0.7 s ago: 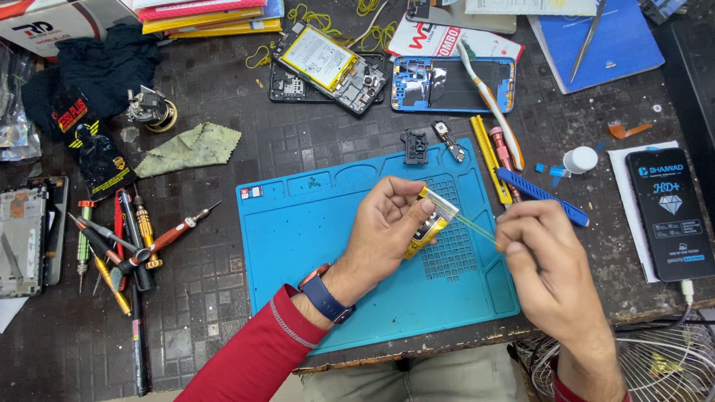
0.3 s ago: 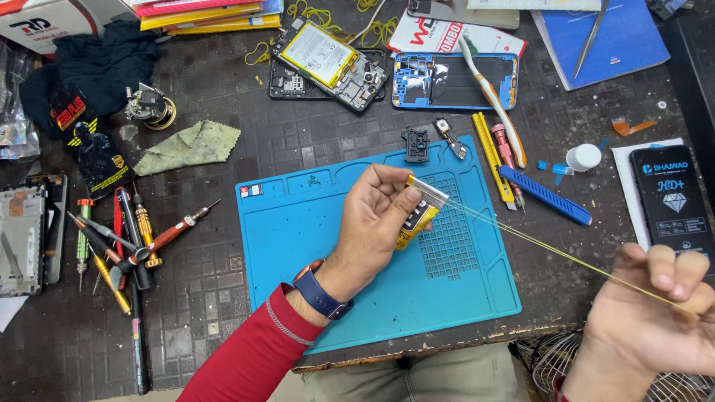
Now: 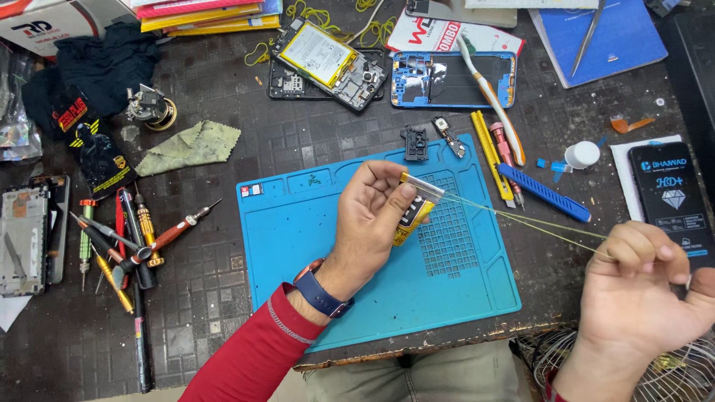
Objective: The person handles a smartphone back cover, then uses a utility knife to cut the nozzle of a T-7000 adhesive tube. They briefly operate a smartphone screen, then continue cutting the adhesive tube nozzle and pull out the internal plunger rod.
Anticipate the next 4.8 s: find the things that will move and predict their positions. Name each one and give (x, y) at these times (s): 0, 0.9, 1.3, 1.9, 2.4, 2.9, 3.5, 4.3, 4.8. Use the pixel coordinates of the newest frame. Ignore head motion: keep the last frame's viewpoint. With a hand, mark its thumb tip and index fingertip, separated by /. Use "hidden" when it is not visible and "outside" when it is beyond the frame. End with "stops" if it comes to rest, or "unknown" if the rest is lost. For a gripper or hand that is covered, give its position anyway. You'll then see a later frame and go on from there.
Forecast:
yellow T-7000 adhesive tube: (413, 209) (431, 214) (441, 229) (445, 260) (422, 246) (431, 235) (430, 236) (440, 233) (442, 241)
thin yellow rubber band: (536, 223) (472, 216) (466, 220) (457, 254) (431, 238) (450, 230) (448, 234) (451, 224) (457, 232)
left hand: (411, 187)/(408, 175) (424, 207)/(420, 191) (435, 223)/(427, 205) (453, 265)/(445, 243) (440, 250)/(443, 216) (441, 228)/(440, 211) (439, 228)/(438, 212) (437, 220)/(437, 205) (445, 232)/(442, 218)
right hand: (705, 281)/(669, 295) (609, 228)/(498, 186) (589, 210)/(477, 191) (477, 238)/(446, 236) (464, 254)/(441, 243) (460, 256)/(459, 241) (454, 253)/(457, 225) (453, 247)/(461, 217) (460, 244)/(460, 240)

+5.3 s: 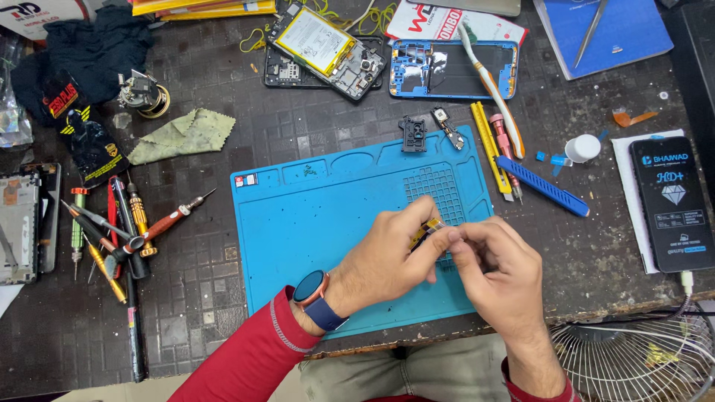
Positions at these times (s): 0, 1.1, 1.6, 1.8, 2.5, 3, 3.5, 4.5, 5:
yellow T-7000 adhesive tube: (428, 231) (427, 218) (440, 232) (429, 227) (414, 219) (421, 215) (428, 222) (430, 220) (414, 208)
thin yellow rubber band: hidden (486, 223) (488, 211) (474, 215) (431, 225) (438, 214) (447, 220) (486, 217) (464, 201)
left hand: (457, 233)/(437, 238) (443, 221)/(427, 219) (457, 243)/(438, 229) (446, 234)/(430, 224) (438, 221)/(440, 214) (432, 221)/(447, 199) (443, 228)/(446, 205) (428, 198)/(431, 203) (409, 187)/(412, 187)
right hand: (455, 241)/(458, 236) (618, 252)/(527, 204) (564, 240)/(510, 199) (480, 265)/(452, 231) (469, 247)/(443, 239) (462, 228)/(472, 204) (453, 229)/(451, 222) (600, 216)/(562, 249) (578, 231)/(536, 214)

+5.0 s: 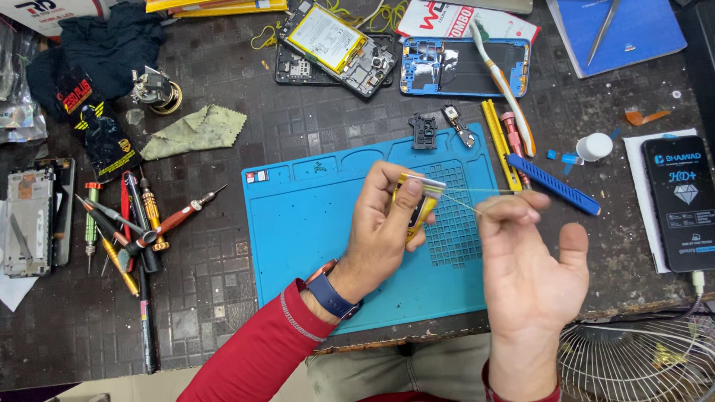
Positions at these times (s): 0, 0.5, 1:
yellow T-7000 adhesive tube: (418, 204) (418, 202) (431, 215)
thin yellow rubber band: (467, 198) (468, 206) (474, 214)
left hand: (413, 183)/(415, 183) (423, 199)/(419, 192) (425, 205)/(424, 204)
right hand: (582, 227)/(540, 210) (600, 224)/(494, 177) (618, 224)/(493, 176)

